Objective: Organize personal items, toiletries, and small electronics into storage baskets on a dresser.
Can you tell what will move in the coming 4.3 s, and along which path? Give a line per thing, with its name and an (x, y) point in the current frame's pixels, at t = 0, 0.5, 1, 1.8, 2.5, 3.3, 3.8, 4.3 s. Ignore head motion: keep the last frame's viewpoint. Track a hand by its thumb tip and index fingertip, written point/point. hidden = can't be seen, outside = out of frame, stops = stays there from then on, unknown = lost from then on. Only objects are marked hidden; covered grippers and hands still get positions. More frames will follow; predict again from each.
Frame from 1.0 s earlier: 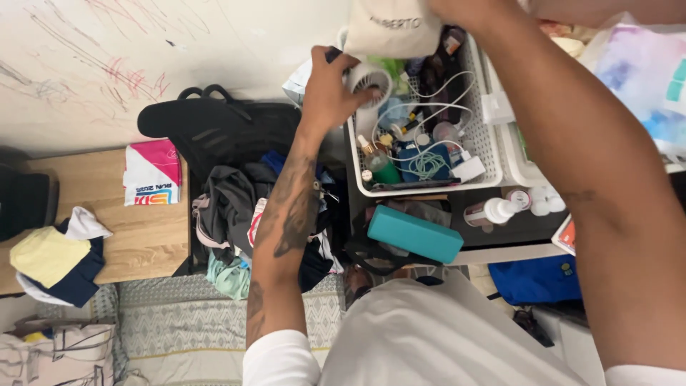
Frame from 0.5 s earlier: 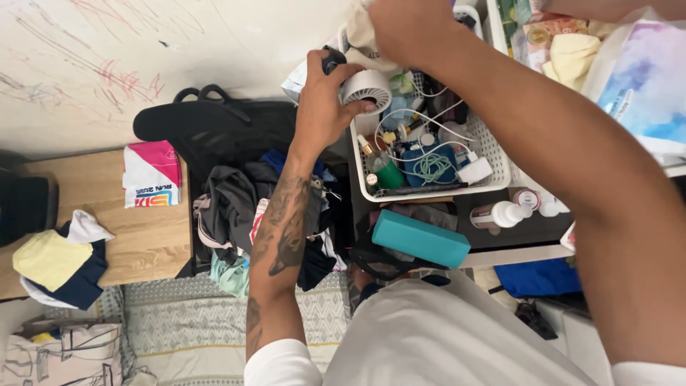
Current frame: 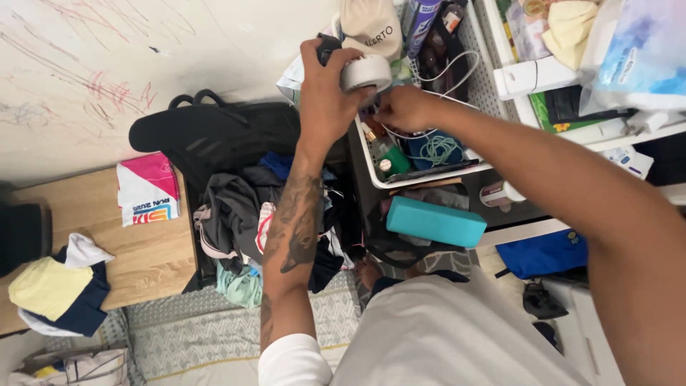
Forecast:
white handheld fan: (367, 75) (369, 67) (366, 64) (364, 59) (366, 56) (363, 56) (358, 53) (369, 65)
black smartwatch: (327, 47) (327, 39) (325, 36) (325, 35) (326, 31) (323, 33) (316, 32) (332, 41)
purple and white toothbrush: hidden hidden (398, 95) (391, 89) (364, 100) (364, 105) (377, 87) (381, 124)
small brown-haired figurine: (380, 128) (380, 128) (380, 128) (380, 128) hidden hidden (410, 148) (431, 160)
left hand: (372, 90)/(357, 56) (370, 80)/(356, 45) (369, 78)/(358, 42) (371, 73)/(355, 39) (371, 69)/(356, 36) (369, 68)/(352, 36) (365, 65)/(347, 33) (374, 78)/(360, 47)
right hand: (378, 124)/(387, 127) (380, 115)/(388, 104) (396, 117)/(402, 104) (412, 94)/(401, 97) (365, 127)/(382, 102) (364, 134)/(372, 110) (379, 120)/(381, 110) (381, 145)/(383, 126)

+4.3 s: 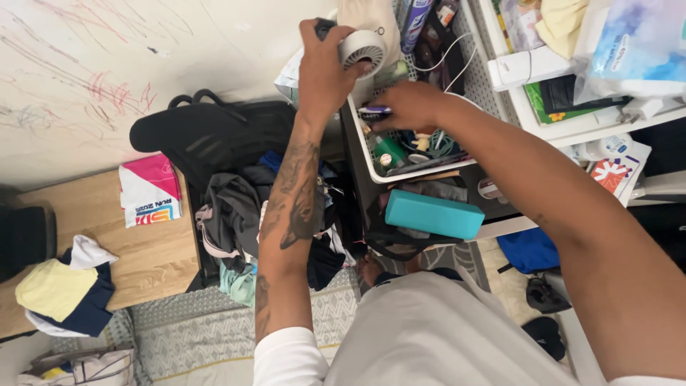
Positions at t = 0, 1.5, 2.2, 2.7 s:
black smartwatch: (324, 28) (330, 84) hidden hidden
white perforated basket: (424, 94) (419, 97) (395, 99) (354, 114)
purple and white toothbrush: (374, 110) (378, 124) stops
left hand: (367, 65)/(352, 33) (336, 29)/(347, 29) (323, 27)/(330, 35) (241, 74)/(253, 79)
right hand: (375, 133)/(377, 115) (469, 172)/(456, 171) (440, 170)/(449, 160) (430, 163)/(437, 145)

